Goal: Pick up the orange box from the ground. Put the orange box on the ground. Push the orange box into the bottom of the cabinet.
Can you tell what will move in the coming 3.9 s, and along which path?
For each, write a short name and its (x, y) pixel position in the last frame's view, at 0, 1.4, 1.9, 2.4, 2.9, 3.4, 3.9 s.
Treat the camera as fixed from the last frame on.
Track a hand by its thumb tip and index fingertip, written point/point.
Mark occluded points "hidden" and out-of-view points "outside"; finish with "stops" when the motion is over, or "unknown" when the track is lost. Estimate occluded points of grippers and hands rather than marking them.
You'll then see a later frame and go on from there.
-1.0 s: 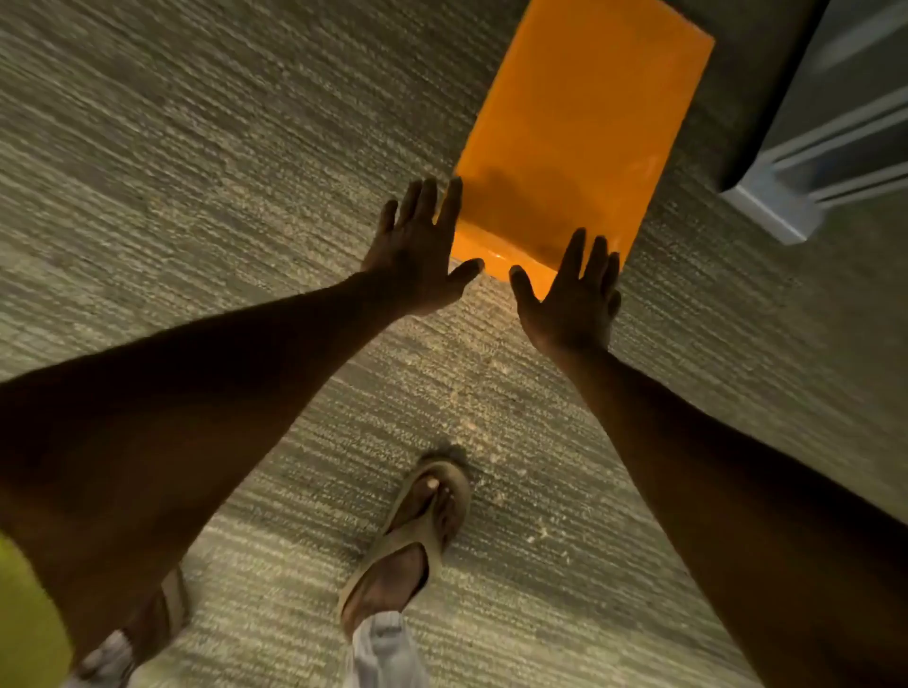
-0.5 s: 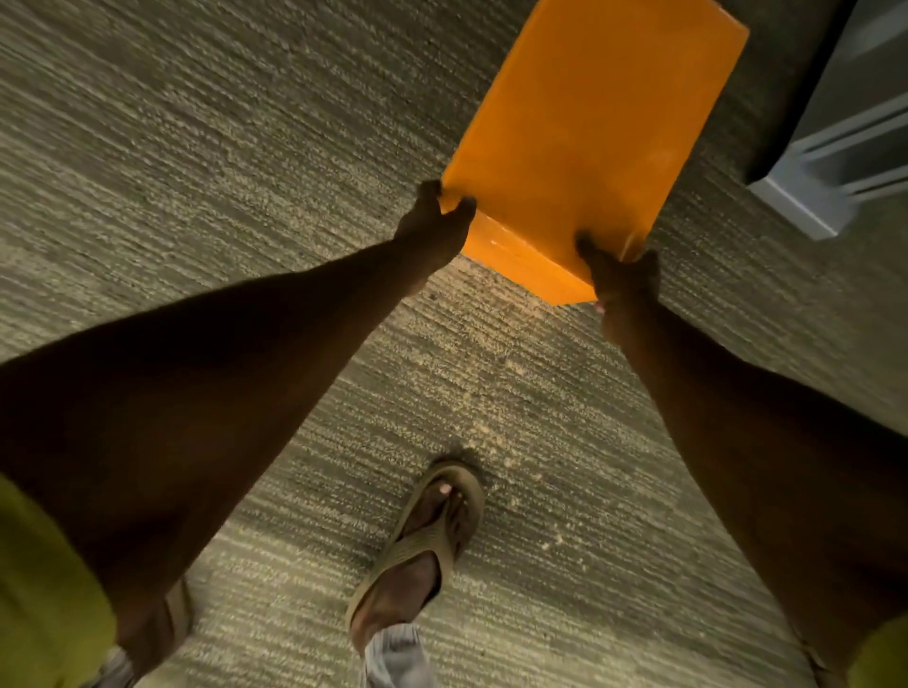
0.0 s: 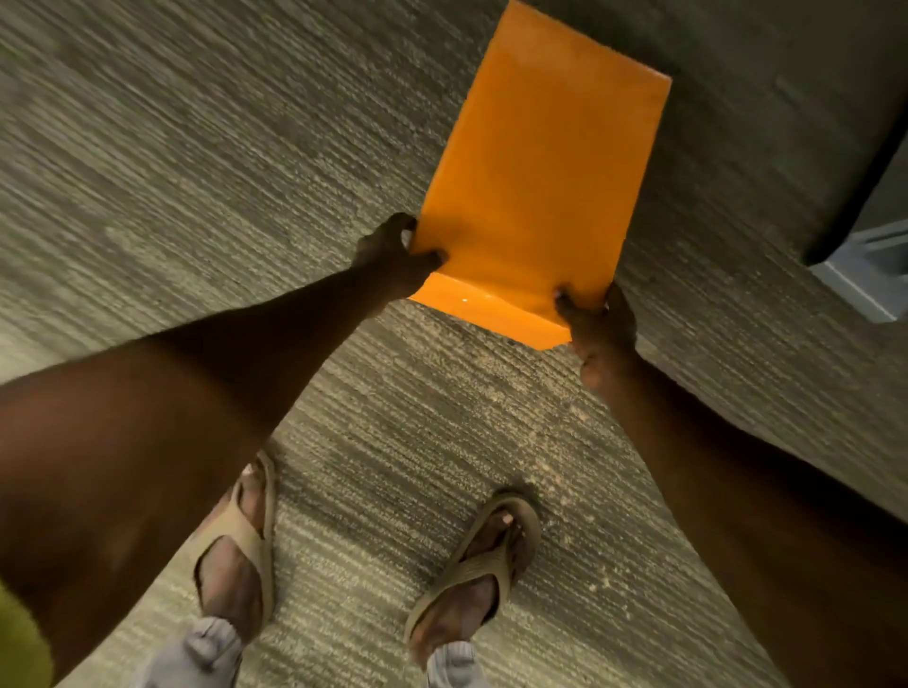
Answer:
orange box: (541, 179) outside outside outside outside outside outside
left hand: (446, 252)/(420, 228) outside unknown
right hand: (546, 286)/(585, 274) outside unknown

